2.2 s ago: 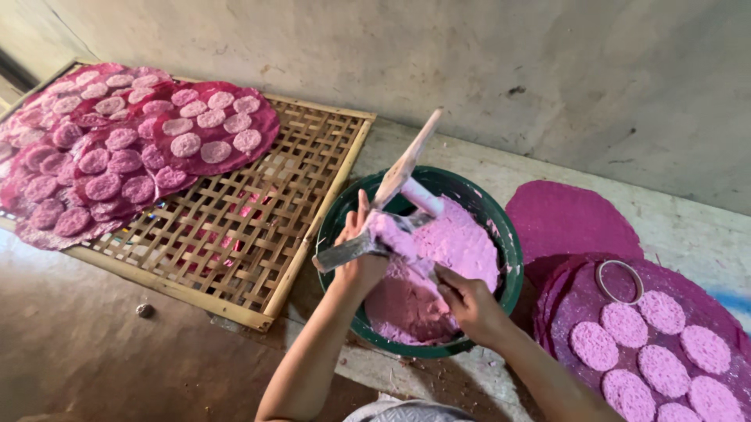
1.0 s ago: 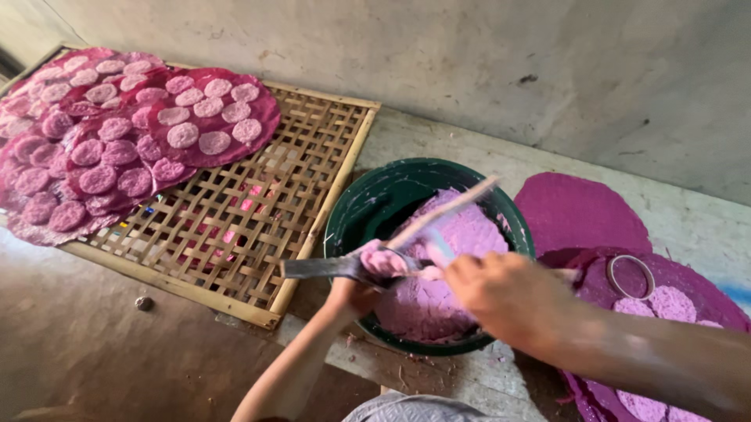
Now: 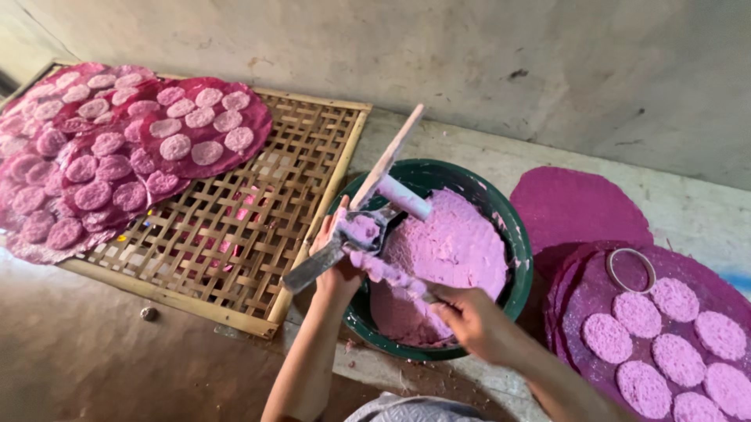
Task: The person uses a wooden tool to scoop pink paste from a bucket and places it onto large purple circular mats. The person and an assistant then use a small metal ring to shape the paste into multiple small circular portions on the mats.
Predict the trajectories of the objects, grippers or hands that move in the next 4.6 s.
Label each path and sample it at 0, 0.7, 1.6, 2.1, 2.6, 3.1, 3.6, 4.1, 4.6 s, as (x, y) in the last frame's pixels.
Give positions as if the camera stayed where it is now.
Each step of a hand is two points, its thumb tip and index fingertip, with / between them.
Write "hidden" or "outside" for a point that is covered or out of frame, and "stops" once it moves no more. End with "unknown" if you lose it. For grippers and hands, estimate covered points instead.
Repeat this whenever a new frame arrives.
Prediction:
wooden hand press with brass nozzle: (364, 220) (389, 217) (552, 283) (633, 402) (750, 401) outside outside outside outside
wooden paste spatula: (405, 282) (426, 265) (417, 294) (412, 311) stops
small metal ring: (631, 271) (631, 271) (631, 271) (631, 271) (705, 294) outside stops
purple round mat with paste discs: (659, 340) (659, 340) (659, 340) (659, 340) (675, 364) (639, 364) (665, 353) (652, 367) (666, 377)
stack of purple round mats: (648, 348) (648, 348) (648, 348) (648, 348) (663, 376) (627, 372) (653, 365) (641, 378) (651, 384)
left hand: (376, 226)/(361, 205) (387, 228)/(375, 201) (498, 342)/(521, 312) outside/(628, 414) (653, 318)/(653, 287) (550, 323)/(529, 301) (565, 368)/(539, 324) (547, 377)/(558, 372) (548, 373)/(539, 333)
right hand: (442, 302)/(429, 282) (441, 286)/(436, 265) (658, 254)/(575, 198) outside/(718, 417) outside outside outside outside outside

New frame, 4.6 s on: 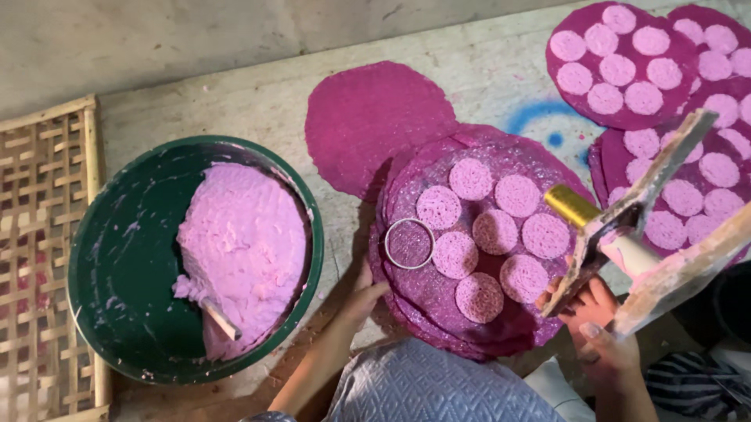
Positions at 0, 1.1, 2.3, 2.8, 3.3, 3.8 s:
wooden hand press with brass nozzle: (628, 246) (453, 277) (421, 206) (409, 214) (419, 201) (370, 93)
purple round mat with paste discs: (483, 234) (469, 224) stops
left hand: (393, 284)/(381, 248) (331, 199)/(398, 163) (316, 168)/(333, 165) (295, 168)/(319, 167) (308, 156)/(331, 153) (215, 233)/(221, 195)
right hand: (588, 329)/(572, 263) (523, 292)/(481, 322) (459, 210)/(495, 246) (448, 220)/(470, 260) (457, 208)/(474, 244) (400, 145)/(394, 145)

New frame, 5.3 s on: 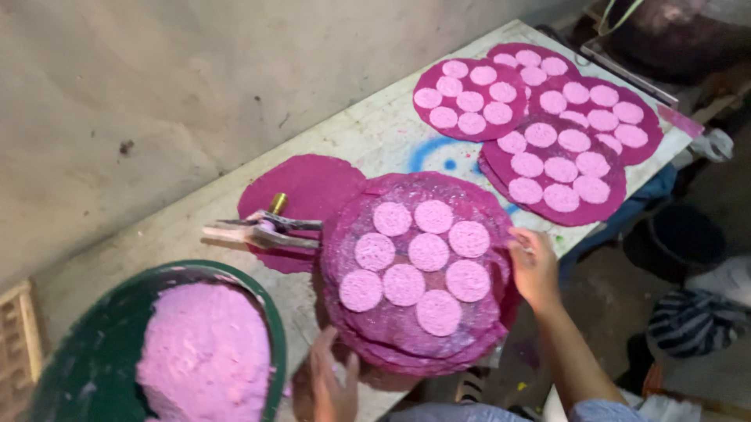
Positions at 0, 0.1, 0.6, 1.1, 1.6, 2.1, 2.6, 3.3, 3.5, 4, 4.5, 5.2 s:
wooden hand press with brass nozzle: (268, 232) (268, 232) (268, 232) (268, 232) (268, 232) (268, 232) (268, 232) (232, 173) (284, 143) (372, 260) (354, 276) (349, 272)
small metal ring: (320, 301) (320, 301) (320, 301) (320, 301) (320, 301) (320, 301) (321, 313) (322, 330) (356, 290) (362, 292) stops
purple round mat with paste discs: (417, 258) (420, 266) (412, 264) (418, 262) (449, 201) (485, 136) (469, 122) stops
left hand: (355, 354)/(331, 330) (355, 336)/(337, 316) (366, 321)/(345, 314) (377, 325)/(366, 310) (400, 203)/(386, 185) (448, 153)/(441, 140) (330, 324)/(305, 321) (313, 342)/(311, 346) (338, 298)/(331, 303) (237, 279)/(280, 248) (243, 307)/(277, 292) (243, 296)/(278, 286)
right hand: (513, 245)/(515, 233) (506, 232)/(504, 219) (473, 209)/(472, 201) (464, 205)/(462, 200) (492, 118)/(491, 120) (537, 90)/(537, 81) (409, 146)/(399, 136) (269, 200)/(282, 191) (328, 174)/(326, 180) (412, 239)/(434, 268) (377, 255)/(422, 263) (378, 254)/(410, 264)

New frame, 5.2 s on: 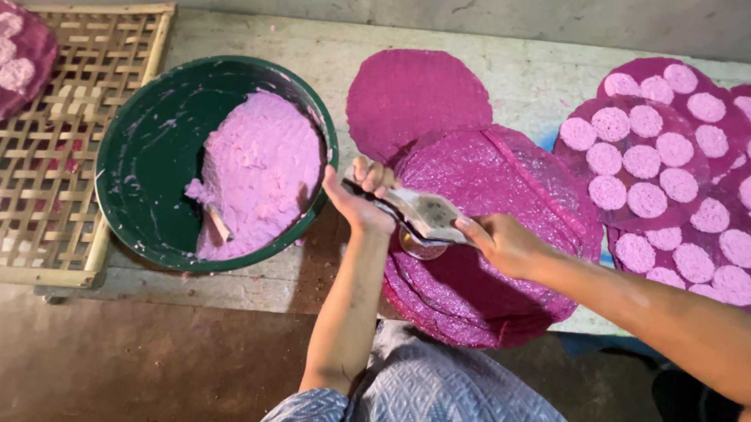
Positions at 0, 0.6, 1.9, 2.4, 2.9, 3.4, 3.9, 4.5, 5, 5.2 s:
wooden hand press with brass nozzle: (422, 215) (448, 197) (642, 223) (567, 378) (248, 307) (48, 143) (54, 157) (50, 159) (63, 156) (103, 149)
wooden paste spatula: (217, 222) (217, 222) (217, 222) (217, 222) (217, 222) (217, 222) (224, 138) (259, 224) (156, 144) (148, 145)
small metal ring: (424, 238) (424, 238) (478, 185) (448, 172) stops
left hand: (328, 168)/(359, 181) (357, 146)/(386, 159) (516, 223)/(510, 136) (532, 378)/(544, 355) (254, 302)/(264, 294) (114, 190)/(115, 179) (120, 182)/(98, 163) (114, 172)/(85, 148) (144, 174)/(110, 119) (169, 181)/(147, 134)
right hand: (460, 220)/(477, 248) (483, 202)/(493, 222) (636, 273)/(595, 269) (649, 395)/(630, 336) (401, 307)/(405, 287) (201, 149)/(192, 118) (247, 126)/(238, 132) (262, 239)/(247, 232) (175, 139)/(169, 133) (169, 154)/(179, 149)

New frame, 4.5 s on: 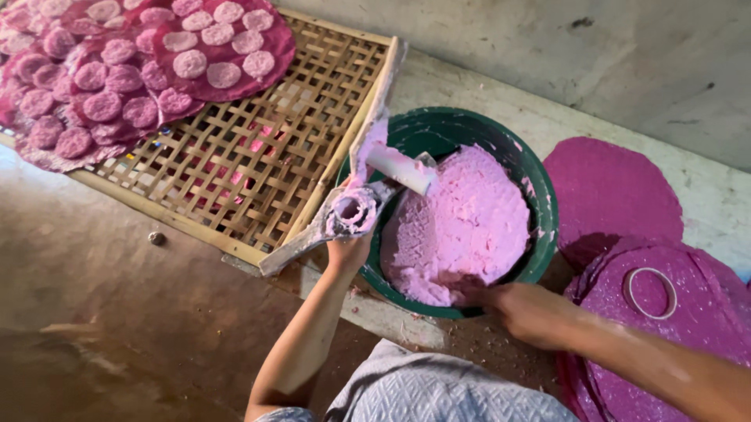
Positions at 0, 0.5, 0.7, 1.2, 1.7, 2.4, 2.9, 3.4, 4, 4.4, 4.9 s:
wooden hand press with brass nozzle: (358, 193) (412, 216) (423, 211) (416, 209) (416, 209) (411, 213) (376, 158) (390, 150) (369, 135) (622, 308) (638, 404)
wooden paste spatula: (469, 293) (488, 228) (480, 226) (461, 223) (545, 226) (531, 232) (416, 230) (423, 235) (459, 223) (390, 280) (390, 280)
left hand: (375, 209)/(360, 180) (425, 230)/(424, 178) (432, 239)/(428, 191) (432, 232)/(425, 197) (428, 229)/(424, 197) (420, 221)/(423, 190) (382, 177)/(371, 139) (391, 169)/(380, 136) (387, 180)/(380, 158) (544, 335)/(559, 314) outside
right hand: (486, 316)/(461, 299) (537, 243)/(511, 226) (480, 233)/(478, 226) (499, 238)/(487, 229) (471, 236)/(471, 228) (463, 237)/(460, 227) (445, 251)/(435, 220) (458, 249)/(452, 226) (488, 252)/(478, 223) outside outside/(716, 412)

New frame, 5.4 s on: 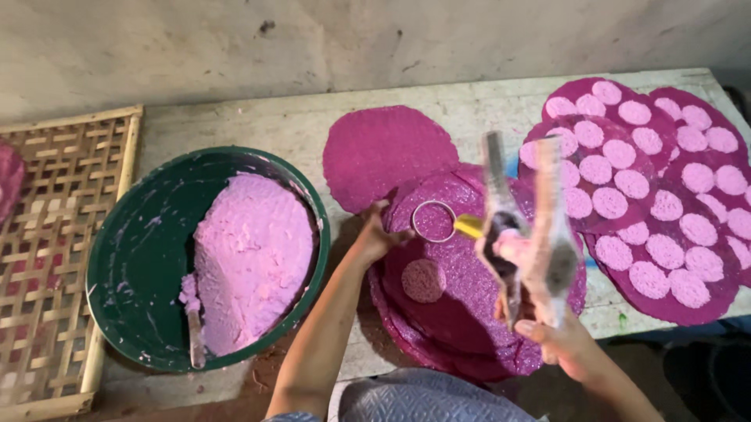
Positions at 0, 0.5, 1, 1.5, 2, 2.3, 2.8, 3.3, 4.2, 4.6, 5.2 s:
wooden hand press with brass nozzle: (524, 246) (557, 249) (512, 250) (470, 237) (434, 231) (447, 222) (437, 231) (447, 223) (544, 234) (575, 234) (472, 212)
small metal ring: (434, 220) (425, 238) (424, 253) (424, 253) (424, 253) (424, 253) (424, 253) (424, 253) (435, 256) (443, 234) hidden
stack of purple round mats: (475, 270) (483, 257) stops
left hand: (419, 238)/(392, 199) (413, 275)/(420, 255) (423, 247)/(421, 214) (367, 189)/(388, 174) (343, 181)/(359, 186) (360, 176)/(376, 179) (350, 175)/(369, 178) (353, 168)/(377, 170) (430, 274)/(438, 242) (447, 268)/(430, 200) (377, 149)/(424, 144)
right hand: (523, 330)/(503, 291) (544, 326)/(527, 285) (541, 313)/(502, 298) (527, 253)/(513, 285) (482, 238)/(505, 285) (488, 233)/(506, 267) (480, 244)/(499, 282) (485, 239)/(505, 274) (606, 284)/(543, 276) (629, 282)/(561, 260) (517, 222)/(511, 259)

